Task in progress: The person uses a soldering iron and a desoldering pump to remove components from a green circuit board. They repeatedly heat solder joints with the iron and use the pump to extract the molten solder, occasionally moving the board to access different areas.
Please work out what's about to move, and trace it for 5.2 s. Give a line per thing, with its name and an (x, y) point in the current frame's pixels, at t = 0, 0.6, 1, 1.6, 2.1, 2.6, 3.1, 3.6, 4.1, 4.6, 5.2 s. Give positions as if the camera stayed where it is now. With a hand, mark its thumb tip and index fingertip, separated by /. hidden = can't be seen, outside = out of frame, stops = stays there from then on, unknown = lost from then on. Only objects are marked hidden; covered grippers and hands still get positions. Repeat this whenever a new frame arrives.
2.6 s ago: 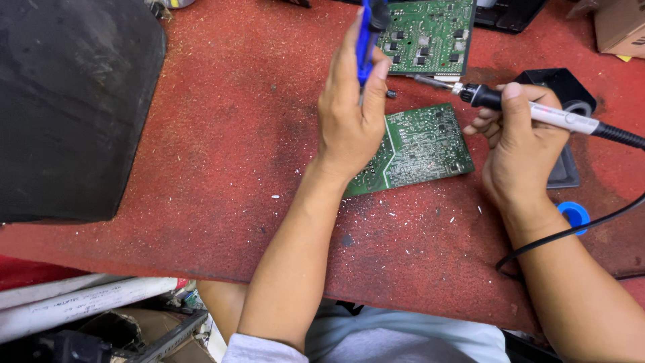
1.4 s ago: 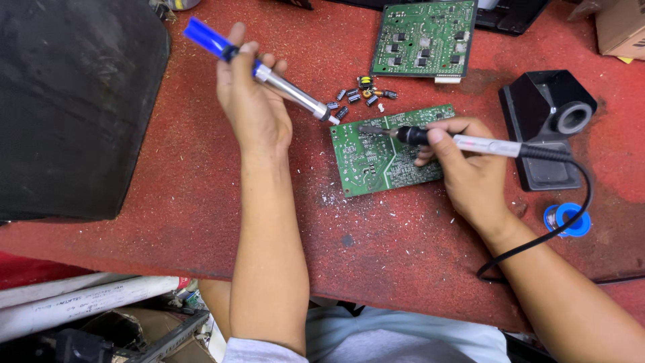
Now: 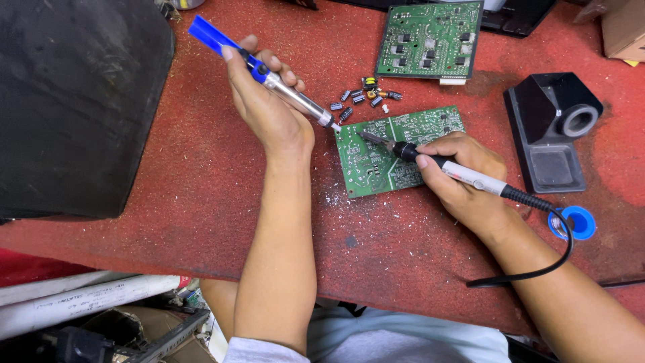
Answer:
blue and silver desoldering pump: (266, 76) (292, 76) (299, 74) (303, 73) (355, 64) (260, 87) (263, 82) (269, 70) (279, 84) (285, 84) (287, 84)
white and black soldering iron: (439, 164) (437, 167) (437, 164) (441, 158) (497, 130) (490, 136) (482, 139) (482, 141) (446, 157) (443, 158) (436, 168)
left hand: (224, 56)/(252, 42) (253, 57)/(284, 44) (265, 56)/(293, 42) (269, 56)/(298, 43) (372, 67)/(357, 38) (206, 65)/(272, 74) (230, 52)/(263, 75) (250, 51)/(251, 16) (249, 61)/(271, 43) (256, 61)/(278, 44) (258, 61)/(283, 45)
right hand: (421, 157)/(425, 153) (419, 162)/(422, 158) (418, 158)/(421, 153) (424, 151)/(427, 149) (479, 114)/(482, 115) (469, 121)/(474, 119) (463, 126)/(465, 124) (465, 128)/(466, 127) (428, 152)/(424, 142) (424, 153)/(420, 143) (416, 164)/(414, 154)

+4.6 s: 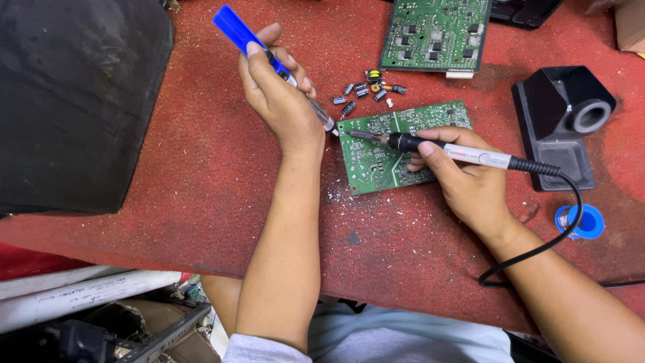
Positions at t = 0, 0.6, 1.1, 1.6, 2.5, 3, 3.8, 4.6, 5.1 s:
blue and silver desoldering pump: (282, 74) (284, 73) (284, 72) (283, 71) (261, 73) (267, 72) (271, 71) (280, 71) (281, 72)
left hand: (252, 49)/(275, 31) (254, 49)/(279, 32) (254, 49)/(280, 32) (252, 48)/(279, 32) (226, 52)/(250, 30) (231, 51)/(256, 30) (235, 50)/(262, 29) (247, 49)/(275, 29) (248, 48)/(276, 29)
right hand: (424, 146)/(421, 136) (416, 156)/(414, 146) (421, 151)/(418, 142) (424, 148)/(418, 139) (424, 151)/(420, 138) (426, 149)/(421, 138) (423, 150)/(418, 139) stops

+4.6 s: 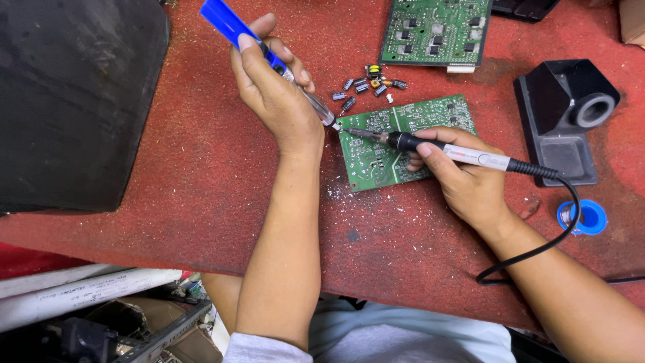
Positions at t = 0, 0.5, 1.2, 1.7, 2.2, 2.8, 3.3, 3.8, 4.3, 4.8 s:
blue and silver desoldering pump: (277, 66) (279, 66) (373, 47) (247, 85) (246, 71) (253, 78) (270, 74) stops
white and black soldering iron: (440, 150) (439, 151) (513, 114) (497, 120) (489, 125) (451, 147) (438, 155) stops
left hand: (243, 43)/(271, 23) (244, 42)/(273, 22) (389, 59)/(368, 15) (162, 53)/(250, 77) (215, 43)/(196, 11) (216, 49)/(228, 28) (239, 50)/(244, 26) stops
right hand: (421, 147)/(418, 135) (418, 148)/(417, 136) (496, 98)/(490, 93) (481, 107)/(472, 101) (472, 113)/(465, 107) (433, 144)/(428, 130) (419, 153)/(415, 137) (415, 155)/(413, 143) (418, 152)/(417, 138) (418, 151)/(418, 138)

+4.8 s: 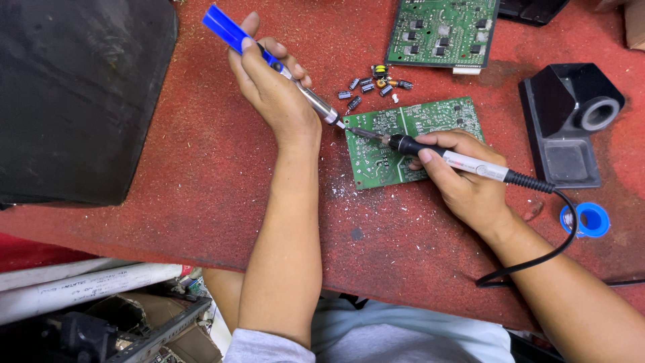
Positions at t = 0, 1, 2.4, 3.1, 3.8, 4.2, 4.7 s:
blue and silver desoldering pump: (277, 67) (295, 57) (264, 59) (276, 71) (284, 70) (294, 76) (303, 74)
white and black soldering iron: (440, 156) (474, 143) (459, 149) (468, 150) (487, 150) (482, 172) (494, 171)
left hand: (247, 45)/(254, 19) (286, 35)/(283, 13) (247, 36)/(220, 3) (249, 36)/(264, 13) (256, 36)/(279, 14) (272, 37)/(293, 17) (282, 35)/(305, 18)
right hand: (421, 150)/(421, 137) (453, 134)/(446, 124) (441, 144)/(436, 132) (451, 138)/(443, 138) (471, 134)/(461, 141) (467, 155)/(457, 162) (478, 151)/(470, 164)

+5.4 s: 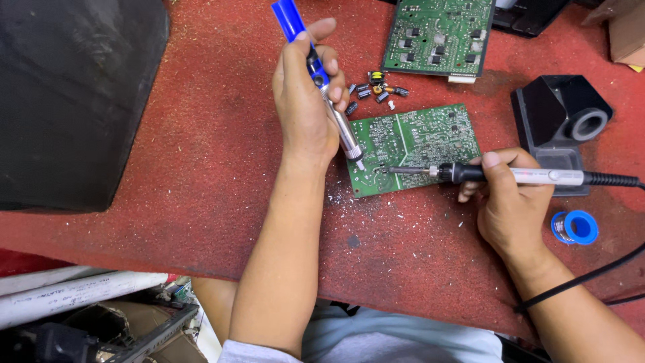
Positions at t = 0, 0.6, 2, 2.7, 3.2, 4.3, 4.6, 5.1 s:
blue and silver desoldering pump: (321, 82) (332, 83) (330, 83) (306, 80) (310, 80) stops
white and black soldering iron: (503, 175) (489, 179) (495, 169) (511, 167) (515, 158) (517, 137) (524, 143) (531, 141)
left hand: (305, 37)/(331, 24) (319, 40)/(346, 29) (316, 38)/(343, 27) (280, 40)/(300, 23) (288, 40)/(306, 27) (290, 41)/(307, 30) (289, 41)/(307, 31) (295, 40)/(312, 29)
right hand: (488, 153)/(479, 166) (473, 160)/(464, 172) (478, 150)/(470, 162) (491, 146)/(488, 160) (494, 139)/(491, 157) (500, 119)/(488, 127) (502, 124)/(491, 140) (508, 124)/(495, 136)

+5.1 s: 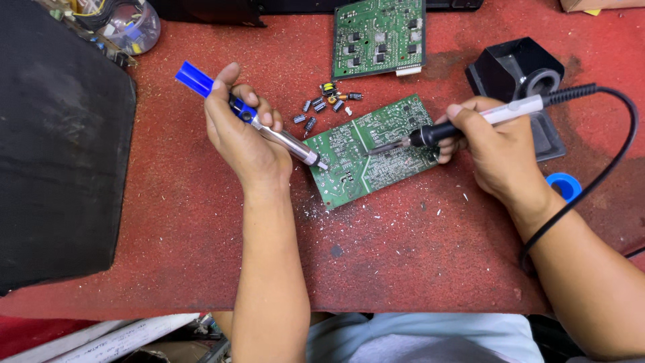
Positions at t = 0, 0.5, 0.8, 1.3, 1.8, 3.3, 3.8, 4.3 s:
blue and silver desoldering pump: (250, 116) (250, 115) (250, 116) (243, 117) (242, 116) (247, 117) (271, 119) (273, 118)
white and black soldering iron: (477, 120) (474, 117) (475, 119) (430, 156) (444, 184) (484, 131) (475, 134) (476, 135)
left hand: (219, 86)/(235, 70) (219, 85)/(235, 69) (217, 84)/(233, 69) (209, 88)/(226, 72) (208, 87)/(224, 69) (215, 87)/(231, 70) (236, 94)/(255, 77) (240, 93)/(257, 78)
right hand: (451, 109)/(442, 123) (447, 105)/(438, 122) (449, 108)/(441, 123) (407, 149)/(406, 141) (421, 167)/(421, 171) (469, 109)/(455, 127) (447, 120)/(452, 134) (447, 120)/(453, 134)

